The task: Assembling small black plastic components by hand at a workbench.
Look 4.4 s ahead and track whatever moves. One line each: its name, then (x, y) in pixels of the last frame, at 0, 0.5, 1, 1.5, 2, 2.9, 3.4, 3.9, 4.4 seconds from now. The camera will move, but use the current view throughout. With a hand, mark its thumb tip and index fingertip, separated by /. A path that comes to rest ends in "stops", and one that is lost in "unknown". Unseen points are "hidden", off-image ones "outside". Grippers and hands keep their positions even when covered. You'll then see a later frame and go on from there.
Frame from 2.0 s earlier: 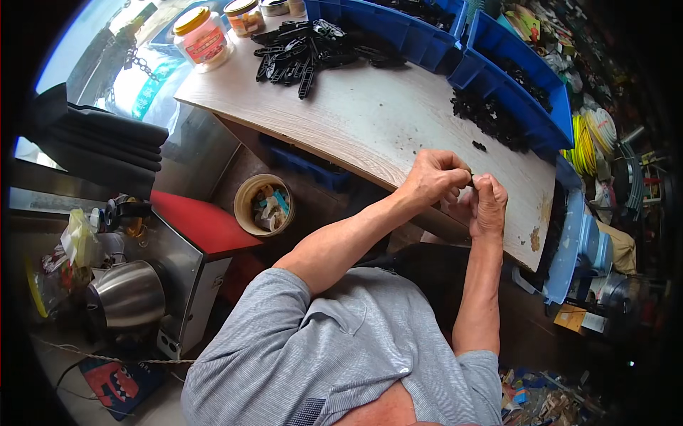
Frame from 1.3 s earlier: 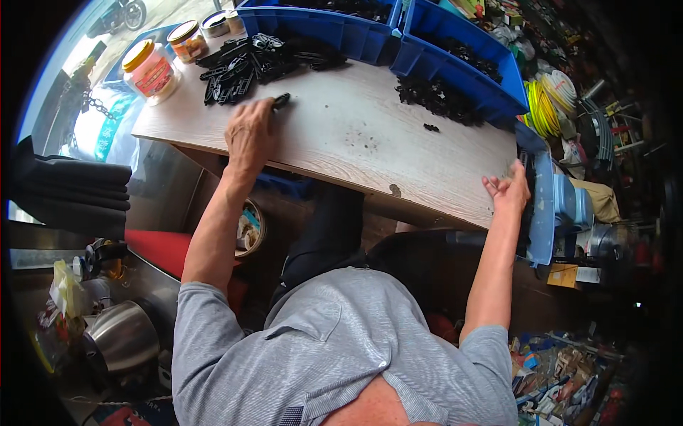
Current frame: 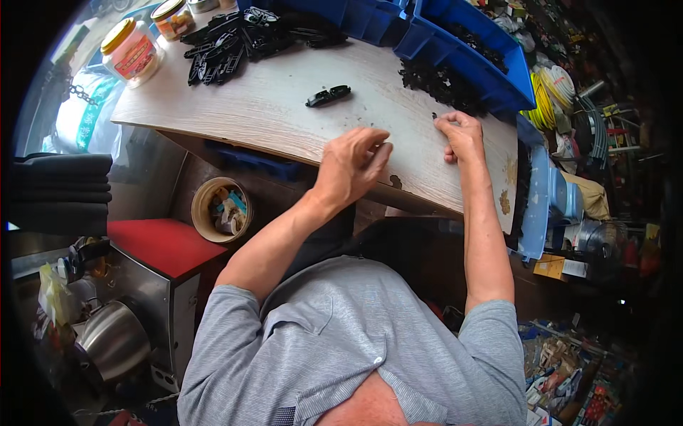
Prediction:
oblong black plastic shell: (329, 96) (329, 96) (329, 96) (368, 112) (395, 137) (401, 145) (499, 147) hidden hidden
small black plastic insert: (435, 116) (416, 126) (410, 140) (413, 129) (410, 134) hidden hidden hidden hidden
oblong black plastic shell: hidden hidden hidden hidden hidden hidden (286, 44) (343, 82) (345, 89)
left hand: (386, 149)/(385, 137) (417, 124)/(417, 119) (406, 132)/(401, 133) (363, 120)/(361, 106) (404, 144)/(400, 133) (396, 130)/(392, 124) (279, 54)/(281, 36) (336, 87)/(336, 77) (343, 92)/(336, 84)
right hand: (436, 121)/(440, 122) (421, 126)/(422, 129) (416, 137)/(416, 136) (426, 132)/(424, 127) (417, 134)/(419, 129) (419, 134)/(419, 152) (510, 150)/(499, 158) (479, 121)/(478, 126) (470, 109)/(470, 111)

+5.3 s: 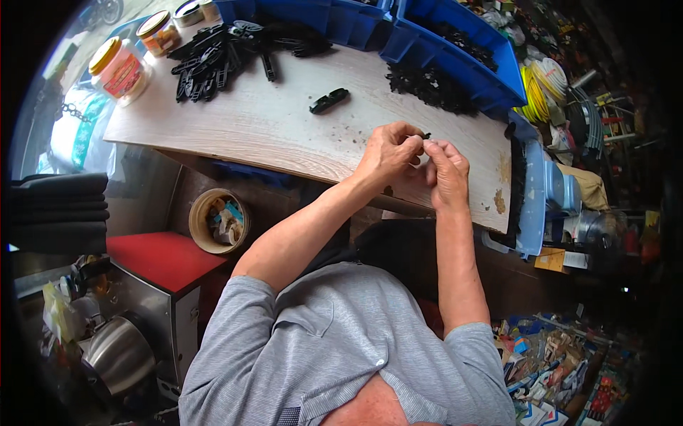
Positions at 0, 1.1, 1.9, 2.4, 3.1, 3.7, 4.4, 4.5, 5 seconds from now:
oblong black plastic shell: (329, 101) (348, 117) (395, 148) (392, 143) (398, 147) (400, 152) (509, 143) hidden hidden
small black plastic insert: (425, 136) (416, 143) (407, 143) hidden hidden hidden hidden hidden hidden
oblong black plastic shell: (269, 66) (269, 66) (269, 66) (269, 66) (269, 66) (269, 66) (278, 63) (298, 73) (332, 95)
left hand: (421, 138)/(422, 137) (339, 128)/(341, 111) (406, 151)/(401, 142) (395, 141)/(396, 143) (406, 150)/(405, 147) (396, 146)/(398, 148) (269, 83)/(273, 65) (280, 90)/(288, 70) (308, 109)/(325, 91)
right hand: (428, 143)/(427, 144) (430, 140)/(427, 142) (416, 142)/(416, 139) (413, 141)/(413, 137) (415, 146)/(417, 142) (406, 143)/(411, 160) (508, 149)/(496, 158) (492, 142)/(487, 149) (460, 106)/(460, 112)

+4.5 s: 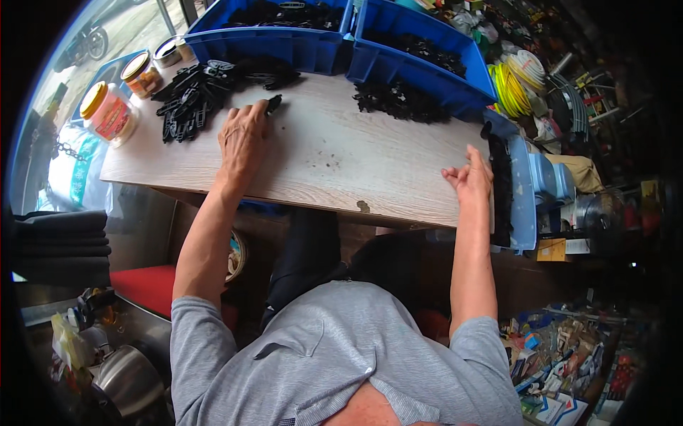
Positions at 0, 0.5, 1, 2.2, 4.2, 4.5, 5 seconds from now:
oblong black plastic shell: (271, 105) (304, 124) (305, 119) (296, 118) (377, 166) (391, 154) hidden
small black plastic insert: hidden hidden (433, 122) (381, 156) hidden hidden hidden
left hand: (257, 123)/(262, 103) (284, 139)/(298, 120) (293, 129)/(297, 116) (375, 151)/(378, 153) (373, 153)/(370, 152) (298, 95)/(296, 76) (282, 101)/(281, 84)
right hand: (468, 145)/(465, 152) (432, 114)/(433, 121) (434, 116)/(436, 123) (389, 157)/(388, 154) (392, 154)/(393, 168) (412, 148)/(412, 174) (472, 144)/(467, 151)

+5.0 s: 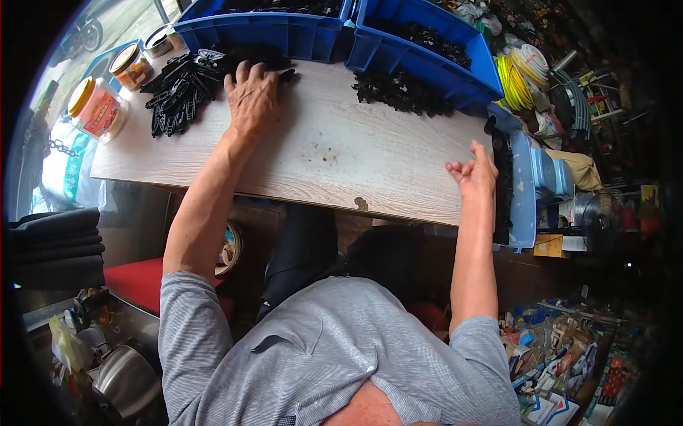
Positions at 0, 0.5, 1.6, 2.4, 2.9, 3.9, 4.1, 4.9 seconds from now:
oblong black plastic shell: (282, 78) (322, 107) (311, 106) (311, 106) (335, 132) (374, 151) (381, 153) (381, 153)
small black plastic insert: hidden (420, 113) (394, 137) (387, 156) (390, 145) (388, 145) hidden hidden
left hand: (278, 90)/(278, 72) (320, 111)/(316, 101) (386, 138)/(390, 140) (350, 125)/(340, 114) (331, 143)/(328, 130) (385, 150)/(384, 150) (379, 143)/(382, 149) (386, 159)/(388, 150)
right hand: (475, 140)/(470, 147) (420, 112)/(423, 116) (396, 147)/(395, 144) (397, 147)/(395, 149) (401, 142)/(397, 142) (398, 149)/(396, 143) (395, 149)/(393, 144) (400, 147)/(400, 143)

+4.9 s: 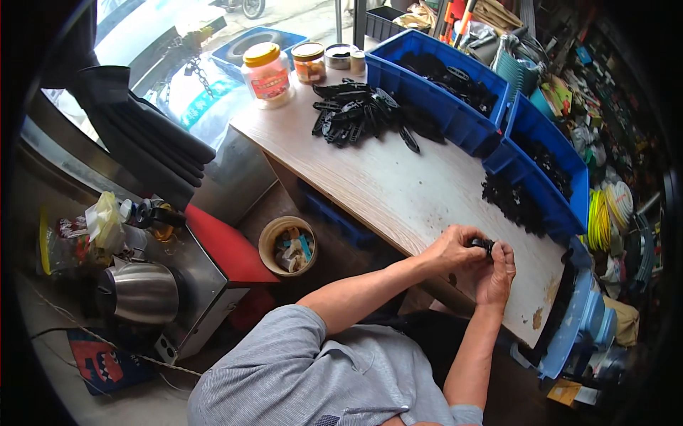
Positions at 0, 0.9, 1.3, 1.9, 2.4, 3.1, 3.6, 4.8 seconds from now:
oblong black plastic shell: (409, 140) (409, 140) (409, 140) (409, 140) (409, 140) (409, 140) (409, 140) (440, 175)
small black plastic insert: hidden hidden hidden hidden hidden (533, 242) (498, 241) (494, 244)
left hand: (484, 252)/(487, 246) (478, 239)/(479, 242) (471, 236)/(474, 236) (477, 251)/(479, 249) (475, 256)/(478, 254) (483, 254)/(482, 249) (493, 235)/(493, 241) (433, 181)/(433, 171)
right hand: (497, 247)/(498, 244) (492, 240)/(488, 253) (494, 246)/(490, 257) (558, 280)/(550, 283) (543, 233)/(543, 235) (535, 240)/(534, 242) (497, 244)/(496, 243) (502, 246)/(501, 246)

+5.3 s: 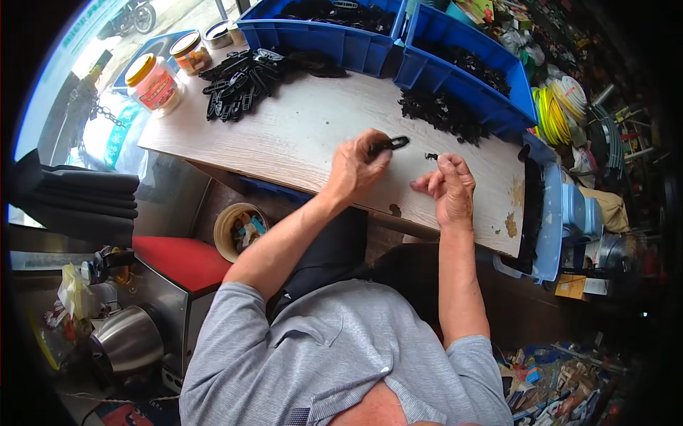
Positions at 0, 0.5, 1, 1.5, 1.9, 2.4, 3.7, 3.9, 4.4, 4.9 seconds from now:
oblong black plastic shell: (388, 145) (415, 166) (420, 163) (430, 167) (519, 171) hidden hidden hidden hidden hidden
oblong black plastic shell: hidden hidden hidden hidden (339, 75) (349, 85) (345, 94) (345, 94) (370, 111) (414, 166)
small black plastic insert: hidden hidden hidden hidden hidden (475, 143) (427, 164) (430, 166) stops
left hand: (388, 152)/(385, 139) (423, 173)/(422, 162) (417, 157)/(417, 162) (384, 118)/(385, 105) (330, 83)/(331, 68) (343, 93)/(344, 85) (424, 156)/(425, 159) (406, 133)/(400, 130) (365, 129)/(365, 115) (415, 172)/(417, 162)
right hand: (443, 160)/(441, 158) (435, 164)/(436, 159) (431, 156)/(429, 164) (447, 163)/(447, 184) (526, 173)/(514, 179) (476, 141)/(478, 144) (432, 170)/(435, 165) (438, 170)/(440, 168) stops

